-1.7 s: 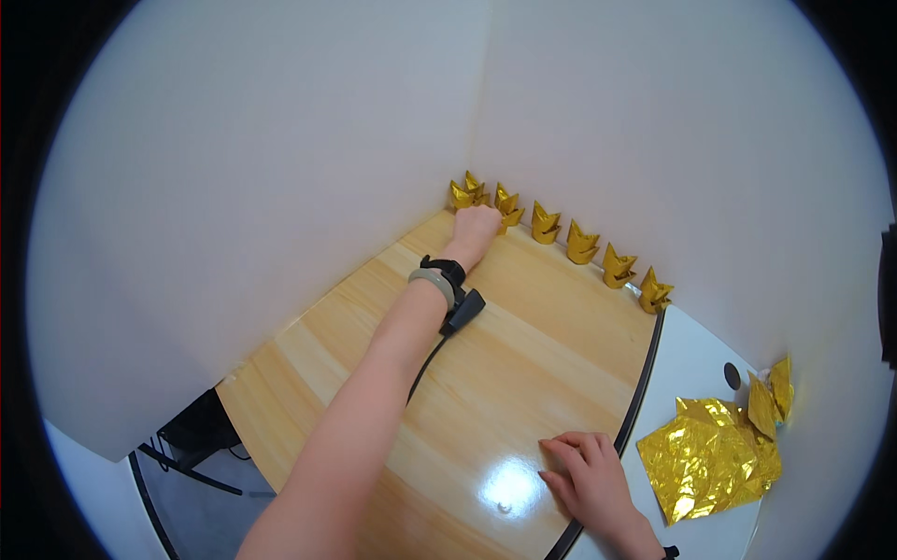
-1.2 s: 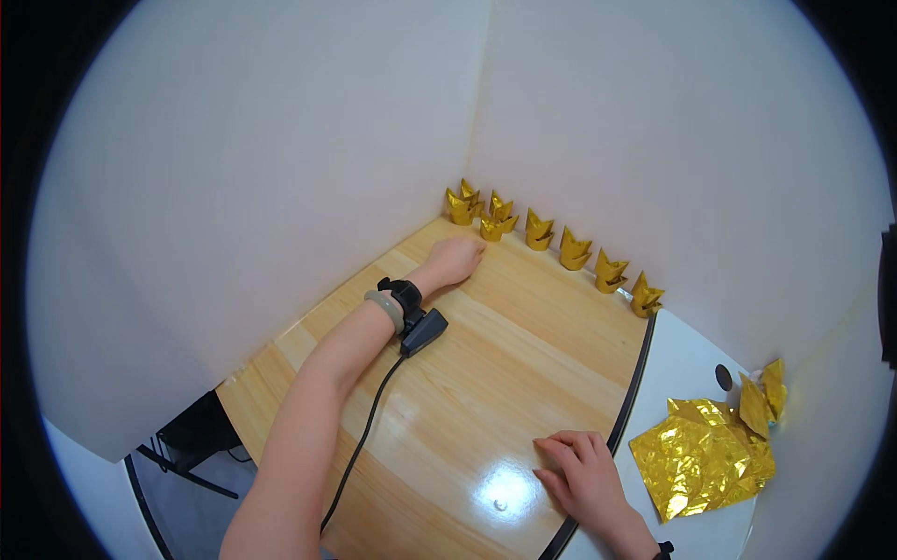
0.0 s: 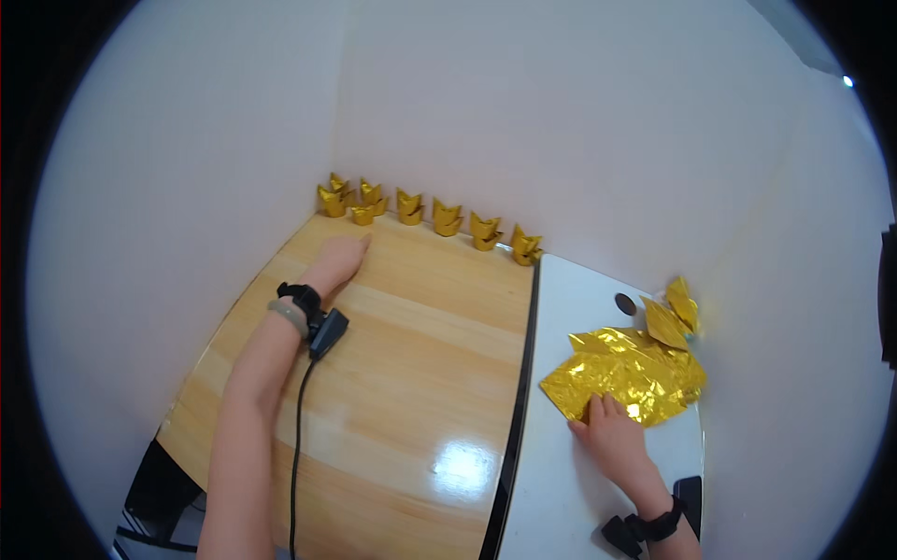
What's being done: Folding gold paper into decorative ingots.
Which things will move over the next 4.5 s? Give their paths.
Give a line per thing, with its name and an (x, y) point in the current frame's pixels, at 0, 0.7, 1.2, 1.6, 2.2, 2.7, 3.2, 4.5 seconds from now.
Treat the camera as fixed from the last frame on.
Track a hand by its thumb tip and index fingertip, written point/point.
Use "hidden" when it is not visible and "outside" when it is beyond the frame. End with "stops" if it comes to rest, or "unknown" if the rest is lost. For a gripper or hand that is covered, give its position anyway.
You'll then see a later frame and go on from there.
gold foil sheet with tan backing: (600, 384) (486, 403) (453, 429) (451, 427) stops
stack of large gold foil sheets: hidden (631, 393) (617, 384) (617, 395) (627, 363) (602, 404) stops
stack of small gold foil squares: (664, 325) (664, 325) (664, 325) (664, 325) (669, 329) (672, 332) (674, 321) (608, 302)
left hand: (362, 249)/(363, 242) (383, 272)/(391, 242) (448, 427)/(469, 386) unknown
right hand: (577, 426)/(595, 399) (518, 414)/(522, 402) (563, 359)/(565, 340) (608, 373)/(609, 352) (680, 311)/(673, 333) (687, 322)/(692, 334) (689, 311)/(691, 321) (686, 323)/(699, 318)

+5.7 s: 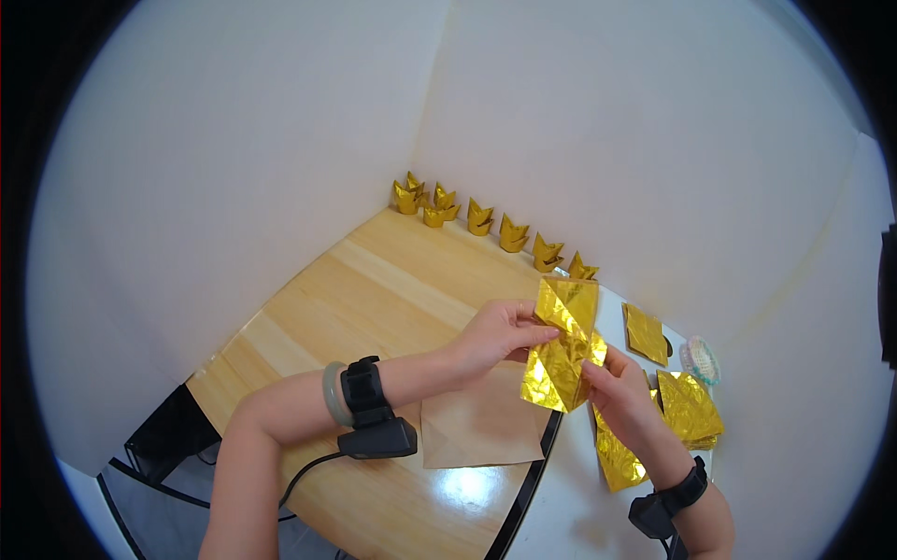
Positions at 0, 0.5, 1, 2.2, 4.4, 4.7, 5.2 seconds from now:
small loose gold foil sheets: (563, 343) (566, 330) (644, 331) (643, 328) (645, 333) stops
left hand: (555, 327)/(565, 324) (536, 329)/(537, 308) (494, 347)/(502, 340) (483, 363)/(492, 366) unknown
right hand: (588, 358)/(574, 341) (613, 349)/(618, 320) (668, 353)/(665, 333) (647, 356)/(649, 343) (653, 339)/(654, 320) (620, 351)/(630, 323) (627, 344)/(638, 316)

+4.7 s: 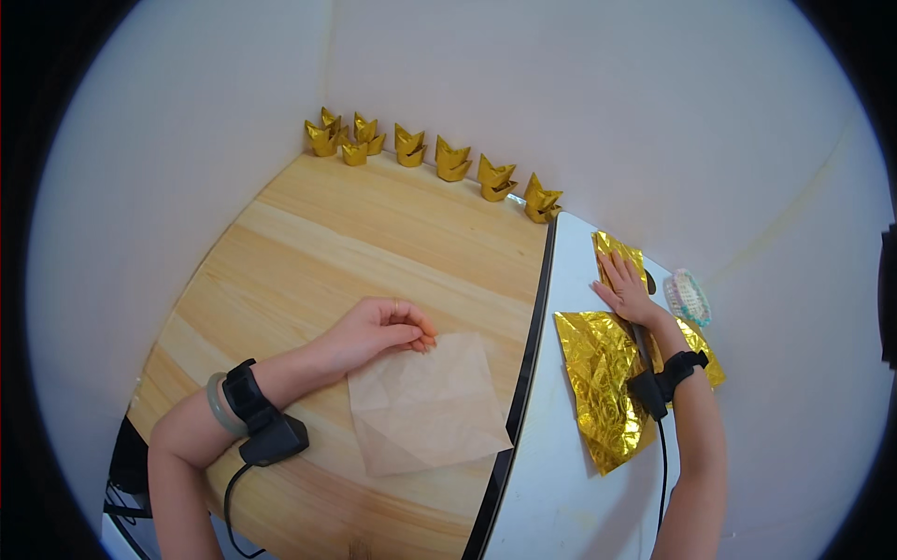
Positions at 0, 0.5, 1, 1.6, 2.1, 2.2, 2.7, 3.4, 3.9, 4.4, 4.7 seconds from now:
gold foil sheet with tan backing: (426, 403) (426, 403) (423, 395) (449, 342) (426, 343) (426, 338) (433, 342) (420, 343) (428, 335) (428, 356) (436, 360)
left hand: (418, 331)/(429, 335) (416, 321)/(428, 323) (407, 417)/(431, 388) (412, 401)/(407, 324) (419, 411)/(443, 369) (420, 412)/(442, 367) (417, 409)/(440, 355) (410, 418)/(440, 369) (405, 391)/(428, 360) (393, 367)/(407, 324) (393, 369)/(412, 328)
right hand: (591, 289)/(599, 255) (599, 281)/(609, 247) (462, 456)/(444, 394) (485, 361)/(494, 317) (448, 381)/(474, 319) (413, 413)/(434, 337) (462, 383)/(491, 321) (471, 368)/(478, 328) (440, 411)/(464, 340) (426, 425)/(431, 360) (464, 393)/(467, 341)

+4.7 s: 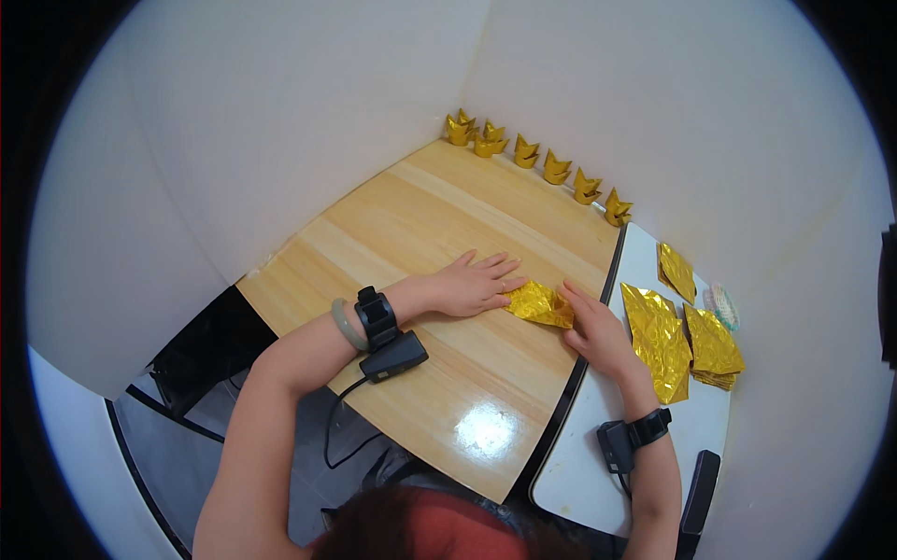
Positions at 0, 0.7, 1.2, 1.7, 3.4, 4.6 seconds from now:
left hand: (507, 303)/(523, 278) (508, 314)/(535, 319) (506, 316)/(532, 303) (508, 305)/(521, 287) (502, 325)/(505, 312) (519, 300)/(519, 293)
right hand: (559, 331)/(566, 291) (531, 339)/(538, 297) (549, 319)/(554, 293) (555, 315)/(555, 303) (532, 341)/(556, 292) (548, 317)/(547, 304)

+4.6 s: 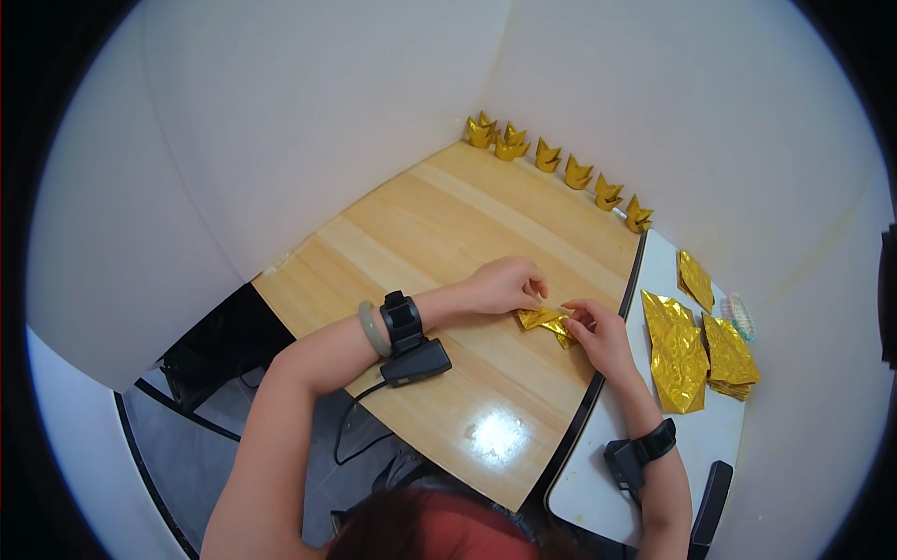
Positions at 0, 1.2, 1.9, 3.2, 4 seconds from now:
left hand: (539, 305)/(539, 298) (538, 316)/(547, 318) (545, 306)/(555, 303) (539, 317)/(545, 297) (544, 307)/(554, 297)
right hand: (567, 323)/(567, 309) (580, 357)/(583, 321) (565, 322)/(570, 318) (571, 326)/(571, 310) (562, 322)/(575, 306)

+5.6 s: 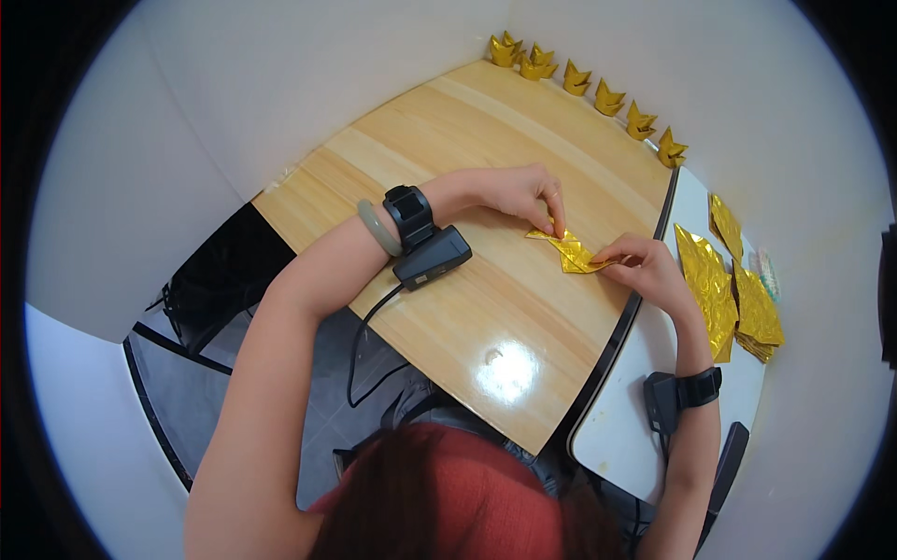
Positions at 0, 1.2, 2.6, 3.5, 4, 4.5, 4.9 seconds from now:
gold foil sheet with tan backing: (572, 253) (561, 241) (592, 233) (608, 222) (614, 230) (578, 246) (578, 246)
left hand: (548, 233)/(561, 234) (556, 234)/(566, 228) (585, 229)/(584, 225) (593, 207)/(597, 201) (590, 218)/(611, 192) (557, 250)/(575, 237) (552, 257)/(567, 236)
right hand: (610, 268)/(598, 258) (572, 260)/(583, 244) (601, 226)/(605, 239) (625, 219)/(599, 209) (633, 220)/(611, 211) (610, 238)/(610, 225) (611, 270)/(603, 247)

